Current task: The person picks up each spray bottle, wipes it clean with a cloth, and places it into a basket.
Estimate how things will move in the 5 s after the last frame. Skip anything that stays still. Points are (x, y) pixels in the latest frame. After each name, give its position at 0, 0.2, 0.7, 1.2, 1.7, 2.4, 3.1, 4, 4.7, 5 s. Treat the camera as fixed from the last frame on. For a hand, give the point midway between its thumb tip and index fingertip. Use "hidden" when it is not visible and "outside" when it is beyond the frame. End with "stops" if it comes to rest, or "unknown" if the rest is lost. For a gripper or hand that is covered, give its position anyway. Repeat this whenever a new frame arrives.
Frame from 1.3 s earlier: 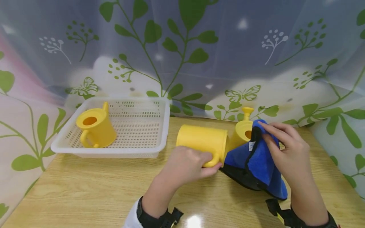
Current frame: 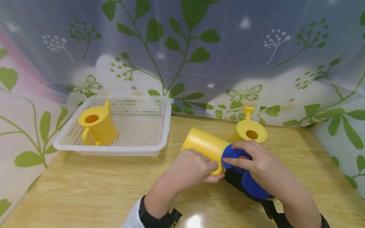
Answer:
yellow plastic watering can: (206, 147) (206, 150) (208, 157) (215, 164) (207, 156) (208, 159) (219, 167) (214, 158) (224, 167) (223, 165)
blue and black cloth: (246, 174) (245, 175) (237, 173) (232, 169) (239, 174) (242, 176) (237, 173) (253, 172) (245, 161) (250, 163)
left hand: (213, 172) (215, 174) (221, 177) (219, 179) (216, 176) (221, 181) (223, 183) (219, 178) (224, 187) (223, 186)
right hand: (231, 158) (227, 160) (214, 154) (203, 151) (215, 159) (215, 159) (201, 154) (235, 158) (209, 142) (215, 144)

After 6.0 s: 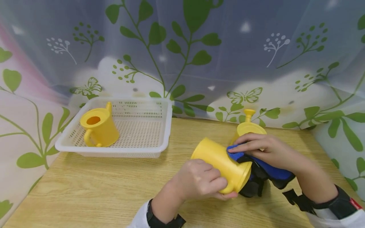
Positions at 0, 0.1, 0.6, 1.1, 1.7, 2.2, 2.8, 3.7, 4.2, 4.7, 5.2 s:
yellow plastic watering can: (221, 163) (224, 166) (227, 168) (223, 165) (220, 163) (225, 168) (221, 163) (218, 161) (223, 166) (222, 166) (217, 161)
blue and black cloth: (261, 168) (260, 166) (255, 159) (262, 166) (269, 173) (261, 165) (258, 162) (266, 173) (261, 167) (262, 170) (263, 177)
left hand: (224, 186) (225, 187) (226, 191) (223, 187) (220, 185) (223, 190) (219, 186) (216, 184) (224, 191) (223, 189) (217, 183)
right hand: (235, 149) (231, 148) (214, 138) (231, 146) (243, 151) (222, 140) (224, 140) (243, 149) (224, 144) (225, 146) (236, 150)

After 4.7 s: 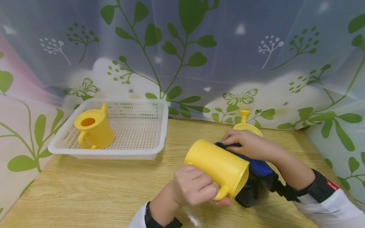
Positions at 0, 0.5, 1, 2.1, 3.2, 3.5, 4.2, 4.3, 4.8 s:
yellow plastic watering can: (217, 167) (214, 162) (212, 161) (207, 157) (170, 130) (160, 126) (136, 117) (132, 117) (120, 116)
blue and black cloth: (257, 170) (258, 178) (258, 178) (259, 179) (263, 179) stops
left hand: (219, 190) (212, 184) (211, 182) (206, 174) (147, 129) (135, 125) (123, 120) (120, 119) (117, 120)
right hand: (220, 147) (231, 151) (231, 149) (241, 146) (263, 138) stops

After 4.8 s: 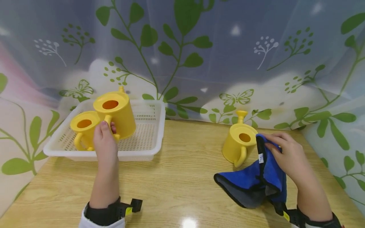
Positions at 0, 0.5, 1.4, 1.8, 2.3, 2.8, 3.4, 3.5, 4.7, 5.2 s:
yellow plastic watering can: (116, 117) (118, 121) (118, 128) stops
left hand: (113, 121) (117, 125) (118, 132) (118, 135) (116, 143) (116, 143) (130, 128) (143, 127) (237, 155) (241, 159)

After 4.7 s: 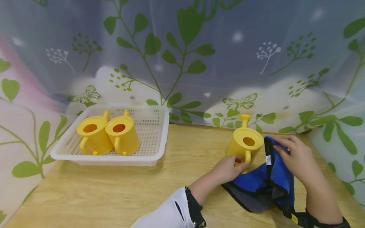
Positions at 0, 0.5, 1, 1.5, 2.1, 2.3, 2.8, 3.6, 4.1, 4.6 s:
yellow plastic watering can: (244, 146) (244, 145) (245, 145) (243, 144) (241, 143) (240, 148) (222, 157) (224, 162) (226, 166) (227, 167)
blue and black cloth: (267, 179) (267, 179) (268, 178) (267, 178) (265, 174) (266, 172) (264, 175) (252, 179) (251, 182) (247, 183)
left hand: (241, 160) (246, 163) (245, 162) (242, 152) (238, 142) (235, 144) (215, 147) (216, 150) (220, 154) (221, 156)
right hand: (269, 140) (269, 141) (271, 140) (270, 140) (268, 137) (267, 137) (263, 141) (241, 147) (235, 150) (233, 153)

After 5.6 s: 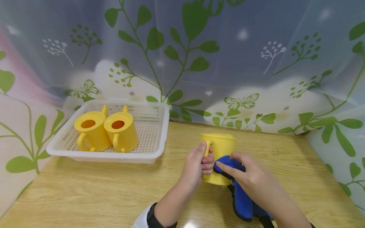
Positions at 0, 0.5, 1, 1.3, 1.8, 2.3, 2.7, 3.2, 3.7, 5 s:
yellow plastic watering can: (218, 158) (214, 153) (218, 155) (220, 159) (222, 164) (217, 157) (211, 151) (211, 151) (217, 157) (211, 150)
blue and black cloth: (242, 191) (239, 198) (241, 193) (244, 189) (249, 185) (243, 189) (240, 195) (242, 195) (246, 186) (238, 197)
left hand: (207, 145) (201, 142) (203, 145) (207, 148) (211, 150) (201, 144) (193, 140) (193, 140) (201, 144) (193, 140)
right hand: (223, 164) (217, 173) (222, 168) (226, 162) (235, 151) (225, 160) (219, 170) (221, 170) (229, 157) (219, 174)

